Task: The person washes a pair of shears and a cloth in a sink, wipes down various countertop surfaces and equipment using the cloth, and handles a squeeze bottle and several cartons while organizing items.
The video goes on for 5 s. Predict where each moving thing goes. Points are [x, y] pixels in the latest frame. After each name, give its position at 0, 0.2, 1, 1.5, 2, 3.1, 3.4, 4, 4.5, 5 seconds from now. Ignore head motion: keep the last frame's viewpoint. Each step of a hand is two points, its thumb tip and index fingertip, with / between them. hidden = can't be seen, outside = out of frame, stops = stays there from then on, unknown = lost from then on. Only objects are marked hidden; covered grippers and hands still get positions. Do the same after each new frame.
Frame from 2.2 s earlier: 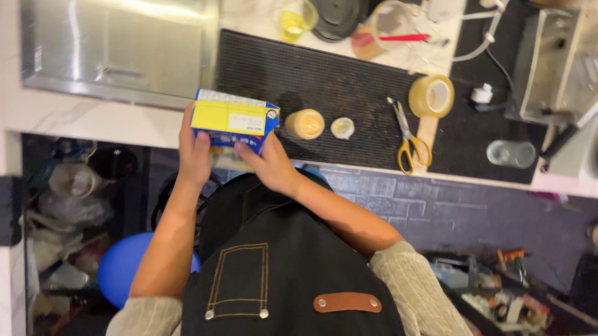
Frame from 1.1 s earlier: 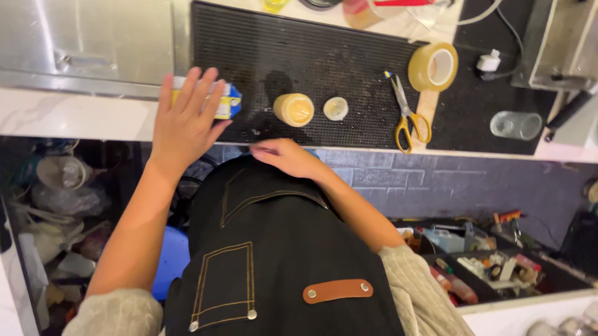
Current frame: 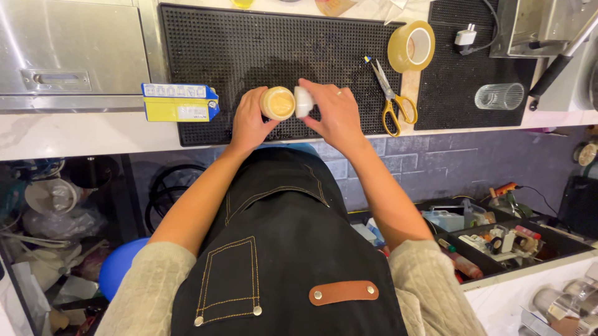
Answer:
squeeze bottle of yellow sauce: [277, 104] [274, 103] [268, 101] [359, 150] [520, 237] outside outside outside outside outside
white nozzle cap: [303, 102] [287, 107] [275, 102] [405, 157] outside outside outside outside outside outside
left hand: [280, 117]/[263, 88] [280, 118]/[266, 89] [280, 117]/[268, 87] [340, 163]/[345, 132] [451, 231]/[475, 209] outside outside outside outside outside
right hand: [302, 117]/[305, 80] [297, 121]/[285, 91] [279, 124]/[289, 99] [383, 179]/[397, 140] [563, 277]/[583, 255] outside outside outside outside outside

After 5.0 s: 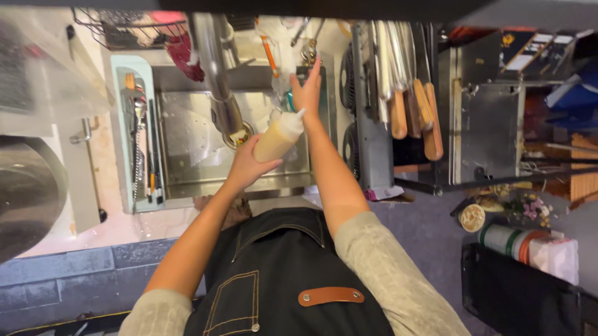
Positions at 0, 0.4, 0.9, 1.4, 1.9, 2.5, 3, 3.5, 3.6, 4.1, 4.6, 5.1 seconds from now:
squeeze bottle of yellow sauce: [276, 139] [275, 95] hidden hidden hidden hidden hidden hidden hidden hidden [270, 100] [269, 86]
white nozzle cap: [292, 123] hidden hidden hidden hidden hidden hidden hidden hidden hidden hidden [276, 58]
left hand: [280, 162]/[270, 137] [284, 109]/[267, 91] [284, 99]/[277, 86] unknown
right hand: [292, 75]/[317, 56] [310, 84]/[311, 80] [288, 89]/[290, 83] [287, 83]/[290, 74] [281, 97]/[287, 86] [313, 77]/[318, 68] [296, 88]/[300, 80] [306, 99]/[309, 92] [312, 98]/[315, 90] [295, 95]/[297, 89] [284, 69]/[283, 64] [270, 61]/[279, 58]

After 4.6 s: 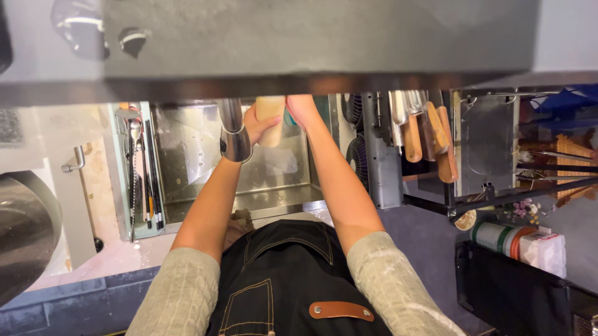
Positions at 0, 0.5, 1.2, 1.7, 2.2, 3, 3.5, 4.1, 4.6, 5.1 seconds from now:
squeeze bottle of yellow sauce: [270, 118] [269, 105] [272, 105] [296, 97] [286, 107] [279, 111] [292, 98] [279, 114] [272, 102] [273, 114]
white nozzle cap: hidden [276, 77] [279, 81] [309, 76] [293, 80] hidden hidden [291, 83] hidden hidden
left hand: [279, 118]/[271, 100] [283, 111]/[264, 99] [289, 119]/[266, 106] [299, 100]/[294, 73] [299, 90]/[288, 67] [274, 93]/[263, 75] [292, 86]/[285, 68] [293, 115]/[295, 92] [290, 109]/[272, 79] [288, 112]/[285, 92]
right hand: [283, 86]/[281, 80] [273, 83]/[281, 78] [266, 80]/[271, 80] [296, 72]/[299, 67] [306, 88]/[287, 81] [275, 71]/[280, 60] [319, 78]/[301, 70] [283, 82]/[282, 73] [268, 78]/[277, 66] [271, 88]/[267, 80]

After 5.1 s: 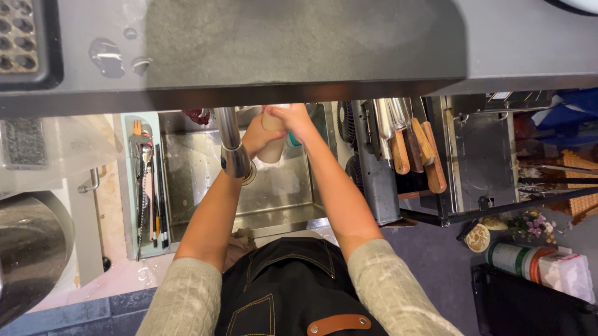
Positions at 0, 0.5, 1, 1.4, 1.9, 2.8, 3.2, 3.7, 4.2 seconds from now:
squeeze bottle of yellow sauce: [272, 136] [274, 120] [275, 124] [284, 120] [275, 134] [306, 201] [226, 262] outside outside
white nozzle cap: hidden hidden [280, 115] [280, 120] [281, 128] [307, 193] [264, 244] outside outside
left hand: [286, 135]/[283, 116] [293, 125]/[271, 98] [288, 138]/[274, 116] [288, 134]/[277, 107] [284, 151]/[268, 127] [246, 251]/[248, 219] outside outside outside
right hand: [269, 113]/[266, 106] [276, 99]/[279, 94] [292, 105]/[284, 105] [305, 111]/[309, 98] [307, 117]/[307, 110] [291, 201]/[311, 182] [227, 258]/[236, 239] outside outside

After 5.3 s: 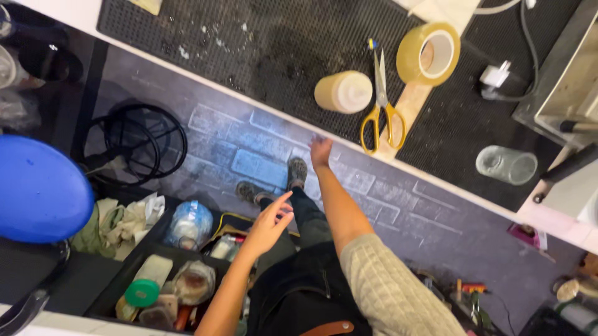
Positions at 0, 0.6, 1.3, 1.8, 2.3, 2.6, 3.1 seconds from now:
blue and yellow carton: [147, 5] [147, 5] [147, 5] outside [136, 94] [204, 158] [245, 148]
squeeze bottle of yellow sauce: [340, 92] [340, 92] [348, 63] [306, 151] [297, 159] [293, 153] [291, 139]
white nozzle cap: [354, 91] [354, 91] [370, 35] [329, 121] [314, 142] [310, 135] [310, 117]
glass fridge door: [285, 126] [268, 139] [184, 137] stops
left hand: [292, 217]/[291, 194] [270, 179]/[266, 171] [155, 119]/[136, 100] outside [141, 81]/[116, 72] [201, 163]/[193, 143] [242, 145]/[235, 134]
right hand: [314, 134]/[320, 128] [292, 185]/[306, 163] [316, 107]/[370, 93] [293, 181]/[304, 149] [287, 172]/[291, 157] [285, 160]/[290, 148] [286, 141]/[292, 133]

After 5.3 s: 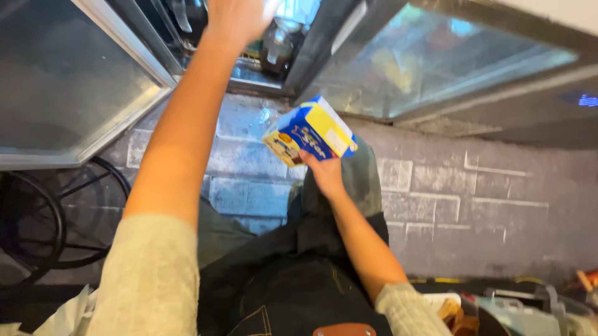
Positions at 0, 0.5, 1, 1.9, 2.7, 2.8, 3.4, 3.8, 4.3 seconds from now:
blue and yellow carton: [310, 133] [310, 125] outside hidden hidden hidden hidden hidden hidden
glass fridge door: [65, 84] [65, 84] [65, 84] [65, 84] [29, 73] [29, 77] [67, 74] hidden hidden
white and purple carton with red cap: hidden [254, 14] [227, 125] [276, 75] hidden hidden hidden hidden hidden
right hand: [302, 153]/[310, 137] [300, 143]/[307, 131] [257, 1]/outside [266, 116]/[268, 79] [237, 152]/[230, 144] [260, 175]/[252, 161] outside unknown

